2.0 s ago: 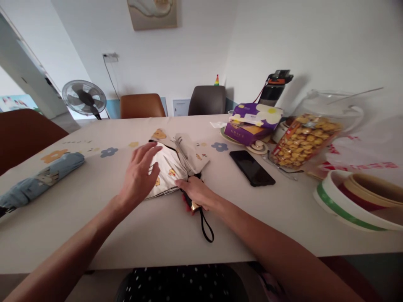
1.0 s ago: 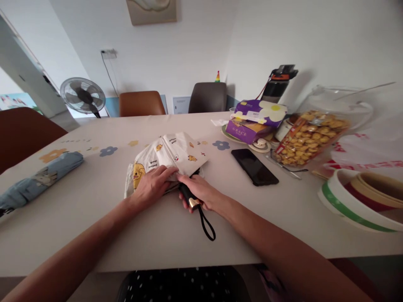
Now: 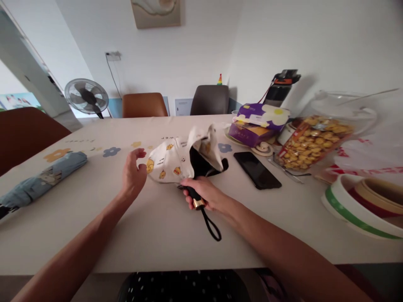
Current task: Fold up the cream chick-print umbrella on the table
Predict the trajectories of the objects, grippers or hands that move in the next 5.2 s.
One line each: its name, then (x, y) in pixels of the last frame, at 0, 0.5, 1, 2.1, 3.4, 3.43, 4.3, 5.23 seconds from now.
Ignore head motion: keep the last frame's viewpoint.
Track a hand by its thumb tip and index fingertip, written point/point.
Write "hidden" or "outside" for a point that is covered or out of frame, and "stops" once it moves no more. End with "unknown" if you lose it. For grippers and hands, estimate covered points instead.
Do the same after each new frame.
left hand: (142, 166)/(144, 151) (204, 162)/(202, 142) (189, 135)/(195, 127) (132, 175)/(139, 171) (137, 154)/(143, 148) (144, 150)/(150, 145) (206, 147)/(209, 146) (135, 160)/(144, 160)

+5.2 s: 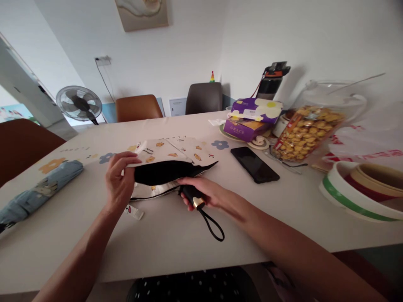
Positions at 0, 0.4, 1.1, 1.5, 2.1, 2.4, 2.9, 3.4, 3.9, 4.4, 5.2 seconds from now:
cream chick-print umbrella: (174, 167) (174, 167) (170, 173) (168, 149) (172, 166) (174, 167) (179, 168) stops
left hand: (131, 164)/(140, 163) (143, 173)/(154, 166) (131, 170)/(142, 165) (135, 172)/(147, 169) (160, 171)/(162, 167) (157, 153)/(157, 146) (176, 141)/(171, 135) (165, 144)/(162, 145) (147, 137)/(144, 137) (142, 141)/(142, 143) (145, 159)/(147, 152)
right hand: (179, 181)/(181, 188) (185, 177)/(180, 184) (179, 176)/(180, 192) (178, 178)/(187, 187) (179, 181)/(184, 188) (178, 180)/(183, 188) (179, 174)/(181, 184) (179, 174)/(176, 187) (181, 176)/(177, 182) (186, 168)/(182, 182) (181, 176)/(184, 184)

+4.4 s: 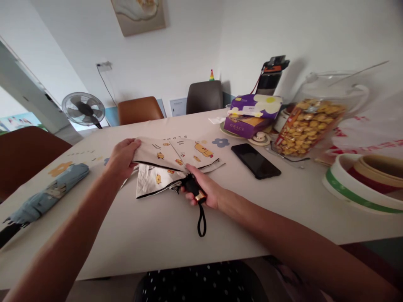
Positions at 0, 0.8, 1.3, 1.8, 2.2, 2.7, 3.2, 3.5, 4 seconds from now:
cream chick-print umbrella: (176, 163) (178, 165) (178, 162) (183, 168) (177, 166) (174, 165) (177, 163) (180, 162) (180, 160)
left hand: (142, 142)/(142, 144) (146, 159)/(147, 153) (209, 154)/(216, 154) (195, 127)/(201, 125) (137, 155)/(139, 150) (129, 165)/(133, 160) (139, 168)/(145, 167) (142, 159)/(150, 155) (216, 158)/(224, 156)
right hand: (186, 166)/(183, 180) (181, 174)/(184, 182) (181, 174)/(183, 180) (181, 173)/(183, 181) (179, 175)/(182, 181) (185, 170)/(187, 179) (185, 168)/(187, 176) (185, 169)/(184, 177) (184, 171)/(183, 177)

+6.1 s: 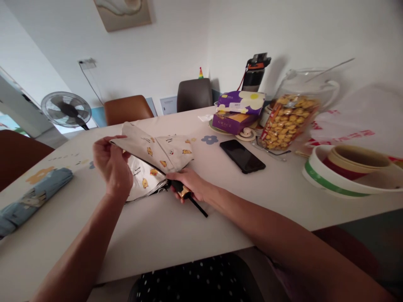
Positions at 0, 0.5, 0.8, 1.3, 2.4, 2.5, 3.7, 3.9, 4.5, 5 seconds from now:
cream chick-print umbrella: (157, 161) (174, 155) (173, 156) (171, 155) (168, 158) (166, 156) (165, 160) (164, 160) stops
left hand: (121, 145)/(112, 140) (133, 158)/(133, 156) (133, 158)/(135, 158) (136, 159)/(139, 150) (151, 136)/(149, 143) (148, 136)/(147, 141) (136, 175)/(135, 176) (139, 180)/(137, 174) (141, 166)/(143, 157) (169, 160)/(172, 153)
right hand: (167, 175)/(170, 180) (178, 166)/(180, 169) (177, 163)/(181, 169) (177, 171)/(181, 174) (168, 176)/(174, 185) (168, 174)/(172, 185) (173, 168)/(175, 177) (174, 169)/(176, 176) stops

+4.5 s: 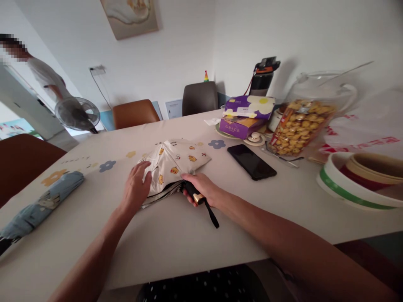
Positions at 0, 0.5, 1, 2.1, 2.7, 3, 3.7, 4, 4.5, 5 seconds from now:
cream chick-print umbrella: (171, 166) (170, 168) (169, 169) (173, 167) (164, 172) (170, 161) (174, 162) (177, 164) (166, 166) (168, 167)
left hand: (149, 171)/(151, 162) (176, 165)/(179, 157) (176, 166)/(179, 158) (170, 129)/(175, 125) (131, 170)/(131, 167) (127, 173)/(126, 162) (198, 153)/(211, 146) (203, 141)/(206, 144) (139, 143)/(137, 138) (140, 155)/(137, 157)

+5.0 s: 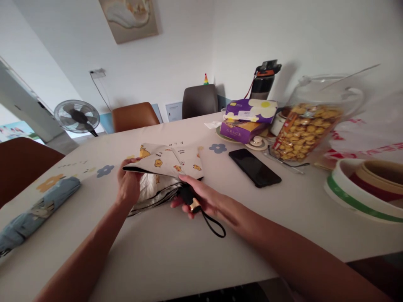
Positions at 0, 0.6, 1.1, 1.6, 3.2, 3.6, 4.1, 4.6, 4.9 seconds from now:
cream chick-print umbrella: (167, 174) (168, 161) (173, 171) (171, 170) (160, 172) (162, 176) stops
left hand: (138, 162)/(135, 163) (121, 171)/(127, 167) (162, 167)/(170, 162) (193, 164)/(205, 154) (128, 177)/(127, 162) (132, 175)/(127, 156) (175, 186)/(181, 180) (182, 182)/(188, 174) (185, 177)/(194, 180)
right hand: (180, 177)/(176, 194) (177, 183)/(183, 197) (177, 191)/(179, 200) (177, 194)/(179, 202) (174, 194)/(177, 198) (178, 196)/(182, 205) (178, 196)/(180, 202) (179, 189)/(180, 197) (179, 190)/(181, 199)

